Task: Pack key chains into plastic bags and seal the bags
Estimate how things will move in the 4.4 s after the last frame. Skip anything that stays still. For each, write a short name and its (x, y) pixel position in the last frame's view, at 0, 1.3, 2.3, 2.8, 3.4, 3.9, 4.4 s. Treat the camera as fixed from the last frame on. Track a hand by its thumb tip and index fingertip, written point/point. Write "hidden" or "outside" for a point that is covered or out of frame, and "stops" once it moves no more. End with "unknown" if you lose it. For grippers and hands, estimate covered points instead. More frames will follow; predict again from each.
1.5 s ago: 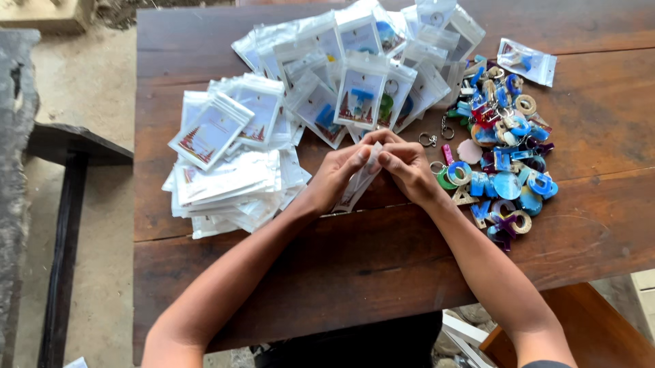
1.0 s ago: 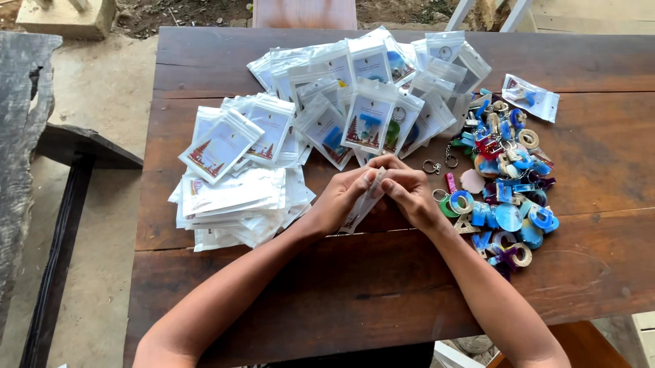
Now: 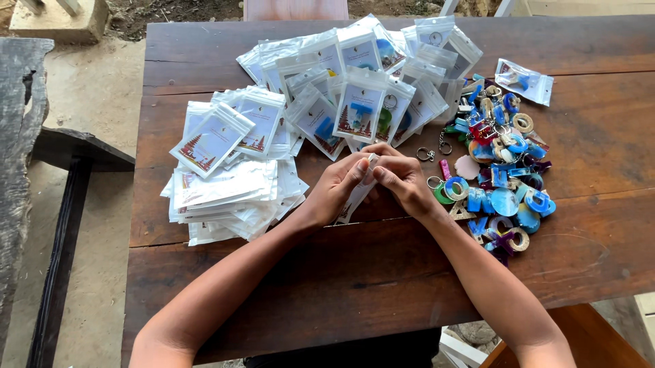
blue and cream letter O keychain: (456, 188) (451, 188) (393, 159) (395, 151) (389, 159) (394, 156) (396, 156)
left hand: (366, 161)/(385, 164) (359, 161)/(376, 157) (349, 151)/(380, 169) (352, 151)/(383, 170) (353, 152)/(380, 164) (357, 152)/(383, 166) (357, 156)/(383, 164)
right hand: (372, 171)/(366, 186) (444, 199)/(449, 172) (384, 161)/(396, 144) (397, 146)/(402, 135) (388, 156)/(393, 145) (392, 154)/(398, 143) (395, 151)/(401, 141)

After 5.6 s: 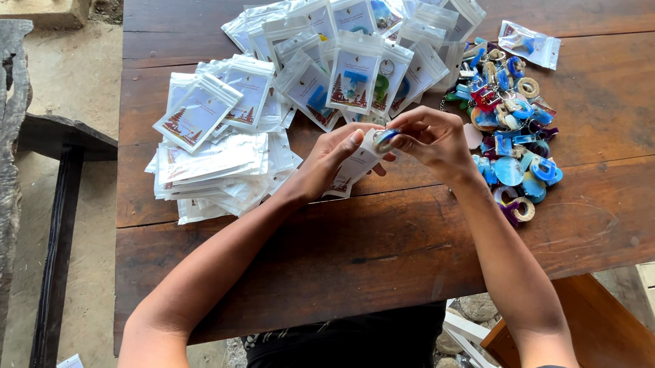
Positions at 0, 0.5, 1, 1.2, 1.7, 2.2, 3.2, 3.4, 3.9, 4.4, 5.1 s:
clear zip bag with printed card: (355, 165) (352, 165) (352, 166) (351, 167) (351, 165) (351, 166) (354, 173) (353, 173) (347, 176) stops
blue and cream letter O keychain: (385, 140) (380, 145) (375, 144) (374, 145) (372, 143) (366, 155) (367, 168) (365, 169) (364, 166) (362, 161) (355, 166)
left hand: (359, 135)/(387, 128) (362, 138)/(389, 131) (363, 134)/(384, 127) (364, 136)/(385, 127) (358, 130)/(381, 119) (363, 131)/(384, 123) (369, 136)/(398, 143) (368, 136)/(395, 149) (364, 131)/(390, 157) (360, 120)/(389, 163) (359, 121)/(392, 154)
right hand: (389, 138)/(389, 122) (389, 146)/(383, 132) (379, 144)/(378, 130) (377, 146)/(378, 133) (374, 143)/(383, 133) (378, 149)/(377, 141) (382, 162)/(379, 160) (379, 160)/(378, 158) (377, 157)/(379, 157) (376, 157)/(380, 155) (378, 159)/(373, 160)

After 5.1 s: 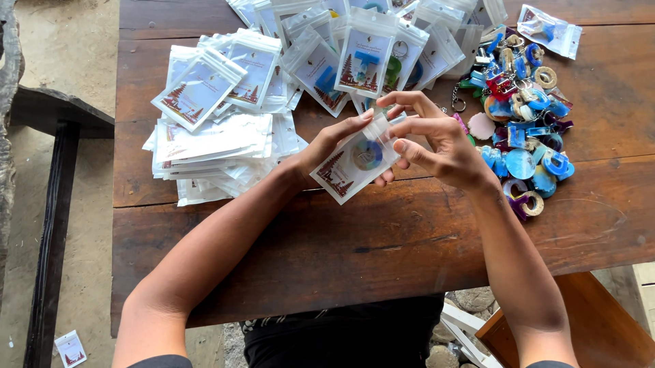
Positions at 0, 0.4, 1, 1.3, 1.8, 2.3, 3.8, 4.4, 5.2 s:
clear zip bag with printed card: (355, 160) (356, 164) (359, 160) (359, 161) (360, 163) (388, 138) (384, 151) (384, 142) (385, 137)
blue and cream letter O keychain: (367, 154) (361, 163) (359, 164) (357, 165) (354, 172) (379, 149) (385, 164) (389, 154) (389, 152)
left hand: (375, 107)/(407, 142) (376, 107)/(407, 143) (374, 104)/(406, 137) (378, 104)/(402, 146) (383, 118)/(393, 151) (378, 116)/(398, 134) (386, 128)/(378, 130) (371, 116)/(368, 129) (362, 110)/(366, 131)
right hand: (393, 148)/(386, 149) (388, 159)/(376, 154) (382, 154)/(377, 155) (380, 160)/(372, 162) (376, 160)/(376, 175) (400, 124)/(403, 123) (390, 124)/(398, 104) (395, 109)/(389, 128) (409, 104)/(401, 129)

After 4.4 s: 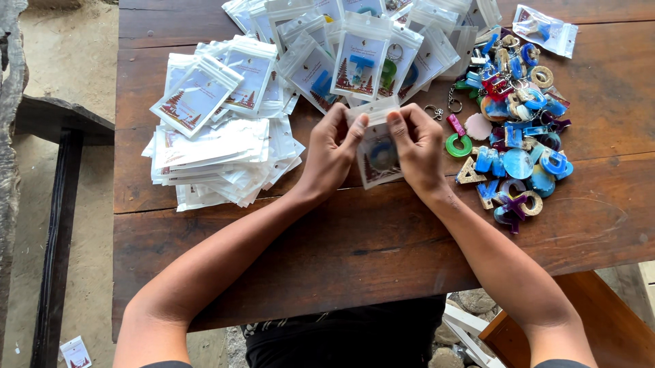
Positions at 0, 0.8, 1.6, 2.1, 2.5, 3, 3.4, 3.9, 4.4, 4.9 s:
clear zip bag with printed card: (378, 143) (378, 139) (381, 124) (375, 122) (380, 124) (372, 121) (375, 125) (363, 130) (360, 114) (382, 129)
blue and cream letter O keychain: (383, 155) (383, 153) (388, 140) (380, 138) (383, 144) (373, 139) (376, 141) (371, 145) (376, 119) (396, 128)
left hand: (364, 117)/(362, 131) (355, 112)/(360, 133) (366, 114)/(370, 139) (356, 110)/(358, 139) (366, 119)/(365, 154) (359, 112)/(366, 148) (367, 114)/(357, 157) (367, 109)/(374, 128) (350, 107)/(353, 105) (369, 129)/(366, 126)
right hand: (388, 111)/(383, 129) (401, 105)/(395, 130) (410, 102)/(406, 131) (399, 107)/(394, 129) (410, 115)/(399, 124) (403, 106)/(396, 109) (403, 111)/(396, 117) (394, 108)/(388, 117) (402, 104)/(392, 130) (418, 98)/(408, 108)

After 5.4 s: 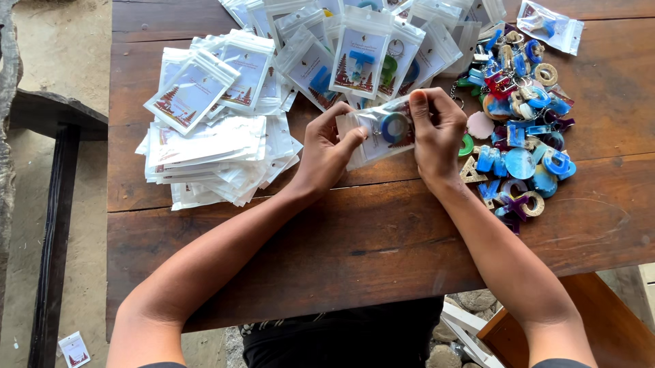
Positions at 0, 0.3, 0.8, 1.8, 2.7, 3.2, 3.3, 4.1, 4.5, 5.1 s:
clear zip bag with printed card: (380, 132) (378, 133) (381, 128) (367, 123) (415, 26) (399, 24) stops
blue and cream letter O keychain: (395, 128) (394, 129) (395, 126) (379, 124) (418, 32) (400, 30) stops
green letter keychain: (467, 145) (467, 145) (467, 145) (467, 145) (467, 145) (467, 145) (467, 145) (467, 145) (461, 142) (430, 114)
left hand: (367, 130)/(366, 125) (362, 128)/(361, 129) (360, 122)/(361, 129) (331, 100)/(343, 125) (380, 144)/(387, 139) (382, 158)/(383, 152) (386, 157)/(389, 143) (384, 156)/(389, 134) stops
right hand: (415, 88)/(405, 105) (413, 89)/(407, 99) (419, 88)/(409, 99) (411, 94)/(402, 113) (428, 50)/(429, 55) (406, 70)/(407, 68) (409, 78)/(408, 71) (490, 118)/(475, 113) (445, 137)/(464, 137) (423, 129)/(414, 107)

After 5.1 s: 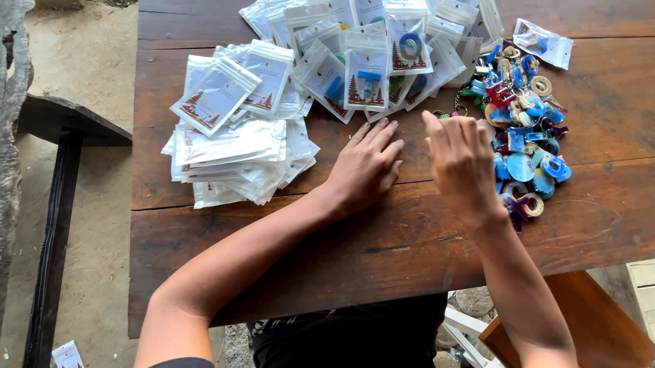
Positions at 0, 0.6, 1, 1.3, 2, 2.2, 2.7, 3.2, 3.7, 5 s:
green letter keychain: (438, 122) (412, 132) (395, 139) (396, 138) (396, 142) (402, 142) (403, 161) (407, 173) (411, 186) hidden
clear zip bag with printed card: (215, 96) (215, 96) (215, 96) (231, 89) (374, 141) (375, 166) (377, 173) (378, 180) (378, 177) (386, 187)
left hand: (398, 163)/(401, 143) (383, 133)/(379, 139) (270, 84)/(229, 40) (258, 86)/(220, 57) (372, 159)/(376, 105) (370, 178)/(378, 127) (377, 182)/(381, 133) (384, 188)/(387, 144) (384, 186)/(385, 139) (393, 198)/(398, 156)
right hand: (434, 135)/(427, 115) (405, 147)/(415, 117) (389, 153)/(384, 136) (392, 152)/(385, 135) (396, 149)/(392, 130) (395, 149)/(399, 131) (409, 156)/(392, 159) (393, 182)/(368, 172) (386, 184)/(370, 171) (401, 211)/(360, 188)

